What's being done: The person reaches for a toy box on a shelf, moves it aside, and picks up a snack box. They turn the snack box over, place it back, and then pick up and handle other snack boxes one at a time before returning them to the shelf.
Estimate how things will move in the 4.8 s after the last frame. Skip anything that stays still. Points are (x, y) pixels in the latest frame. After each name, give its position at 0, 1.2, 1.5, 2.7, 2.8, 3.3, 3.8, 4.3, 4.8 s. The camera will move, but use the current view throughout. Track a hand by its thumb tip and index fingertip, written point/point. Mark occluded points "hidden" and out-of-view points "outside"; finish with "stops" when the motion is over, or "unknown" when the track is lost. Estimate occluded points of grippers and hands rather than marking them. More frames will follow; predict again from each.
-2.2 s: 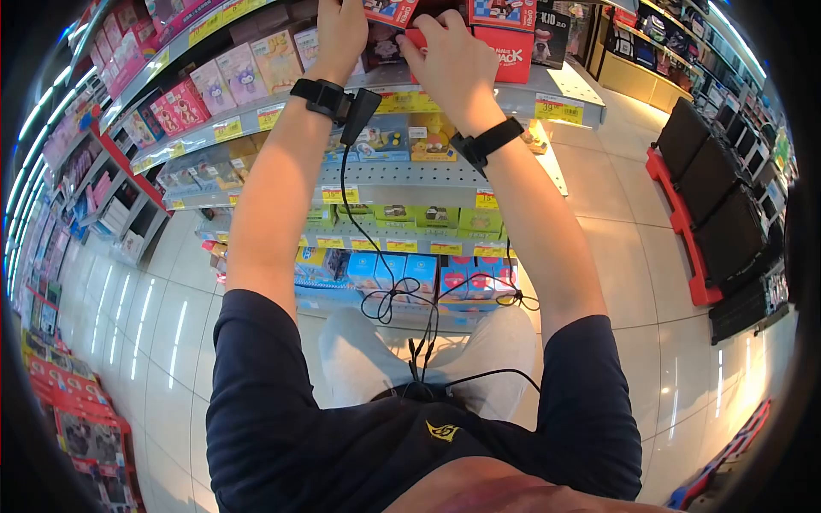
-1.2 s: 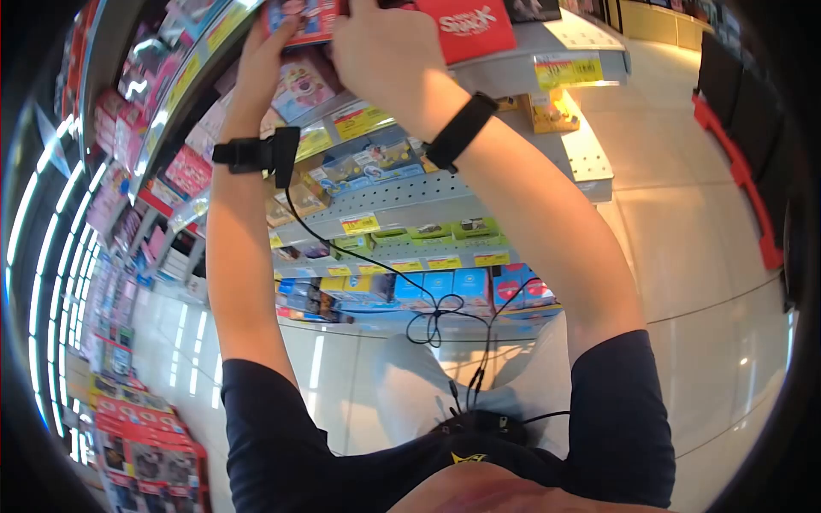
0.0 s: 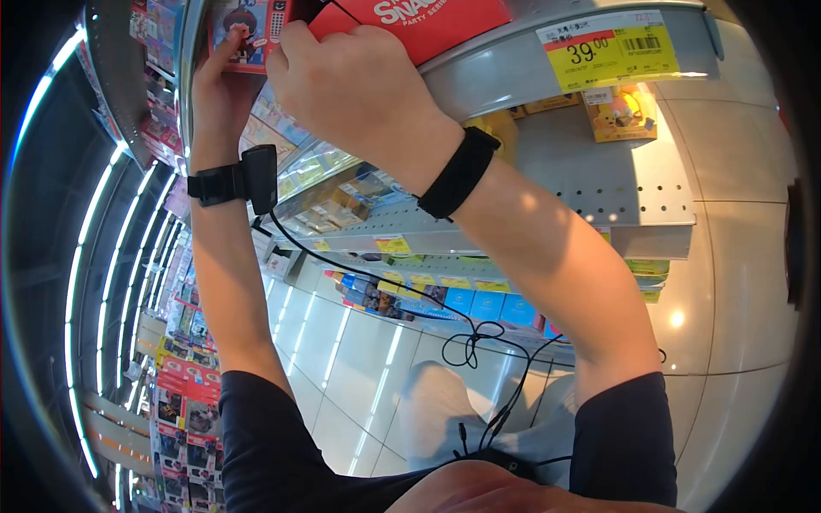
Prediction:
red Snack toy box: (250, 32) (248, 65) (239, 124) (289, 111) (269, 120) (240, 85) (241, 86) (246, 81) (240, 107)
red Snack toy box: (331, 22) (331, 46) (335, 63) stops
left hand: (224, 37)/(237, 28) (220, 73)/(239, 60) (212, 138)/(229, 114) (232, 143)/(275, 101) (224, 167)/(261, 116) (202, 121)/(225, 83) (202, 127)/(225, 86) (219, 121)/(237, 89) (237, 143)/(216, 107)
right hand: (301, 76)/(305, 66) (303, 117)/(288, 104) (366, 66)/(365, 27) (401, 57)/outside (396, 59)/outside (432, 52)/outside (426, 51)/outside (419, 56)/outside (410, 63)/outside

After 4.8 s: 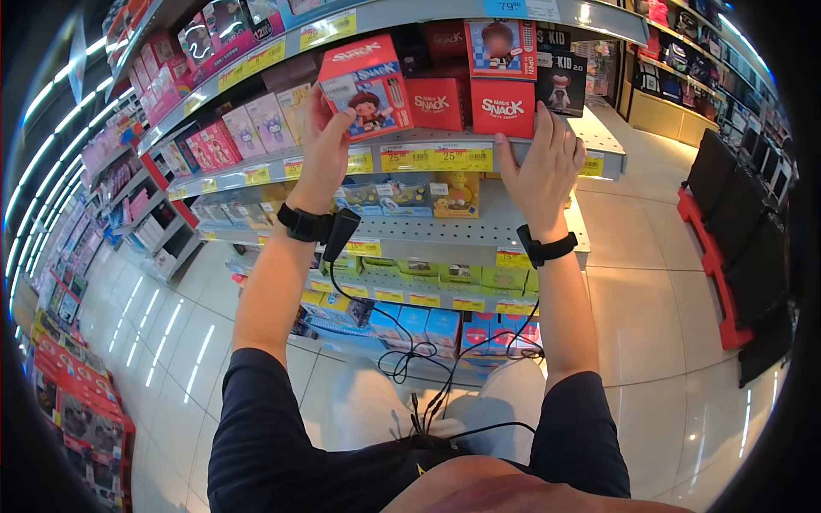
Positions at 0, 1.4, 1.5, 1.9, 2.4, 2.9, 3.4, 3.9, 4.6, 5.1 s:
red Snack toy box: (366, 87) (345, 122) (345, 125) (345, 130) (346, 120) (373, 79) (381, 84) (390, 76) (396, 92) (417, 95)
red Snack toy box: (434, 104) (425, 99) (421, 102) (415, 114) (406, 109) (406, 109) (429, 106) (447, 99) (461, 99) hidden
left hand: (350, 111)/(332, 71) (350, 158)/(322, 122) (349, 157)/(322, 121) (347, 156)/(323, 122) (337, 141)/(330, 110) (334, 80)/(341, 68) (337, 68)/(341, 55) (372, 59)/(360, 43) (369, 104)/(370, 59) (408, 133)/(390, 72)
right hand: (502, 136)/(542, 104) (414, 112)/(423, 84) (412, 113)/(421, 88) (409, 115)/(417, 90) (368, 137)/(375, 93) (398, 126)/(416, 77) (410, 118)/(425, 83) (410, 117)/(428, 86) (399, 133)/(452, 66) (402, 122)/(469, 65)

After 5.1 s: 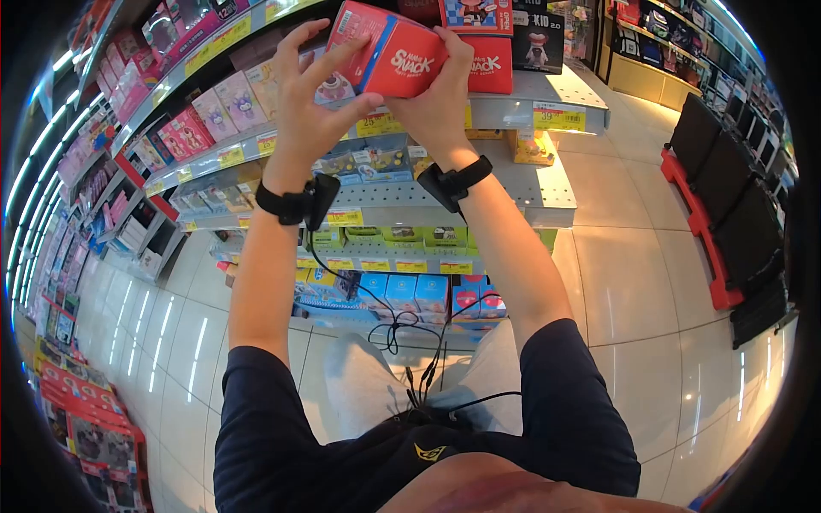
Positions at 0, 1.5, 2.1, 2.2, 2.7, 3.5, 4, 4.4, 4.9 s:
red Snack toy box: (389, 54) (392, 16) (402, 11) (405, 11) outside (403, 1) (392, 4) (400, 22) (354, 40)
left hand: (381, 92)/(359, 31) (394, 33)/(365, 6) (398, 30)/(372, 7) (401, 29)/(377, 5) (411, 1)/outside (384, 1)/outside (382, 4)/outside (389, 45)/outside (340, 87)/(296, 23)
right hand: (375, 83)/(441, 21) (395, 76)/(429, 25) (400, 77)/(429, 34) (400, 78)/(430, 34) (391, 83)/(425, 30) (392, 87)/(407, 35) (388, 92)/(405, 42) (392, 89)/(403, 71) (391, 92)/(402, 81)

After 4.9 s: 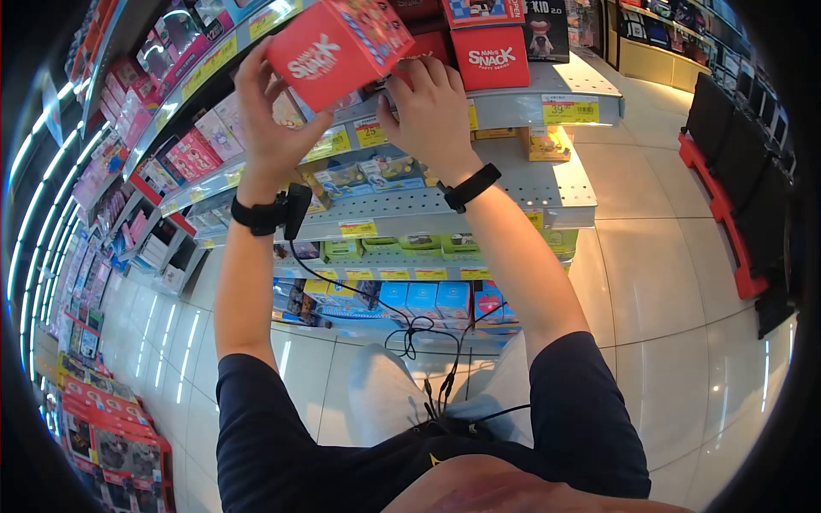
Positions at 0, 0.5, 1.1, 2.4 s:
red Snack toy box: (339, 49) (306, 79) (310, 98) (325, 104)
red Snack toy box: (426, 49) (407, 58) (403, 52) (427, 48)
left hand: (331, 100)/(274, 39) (294, 128)/(253, 74) (281, 131)/(271, 99) (285, 134)/(279, 104)
right hand: (388, 99)/(399, 85) (379, 102)/(390, 68) (391, 83)/(394, 38) (390, 84)/(415, 69)

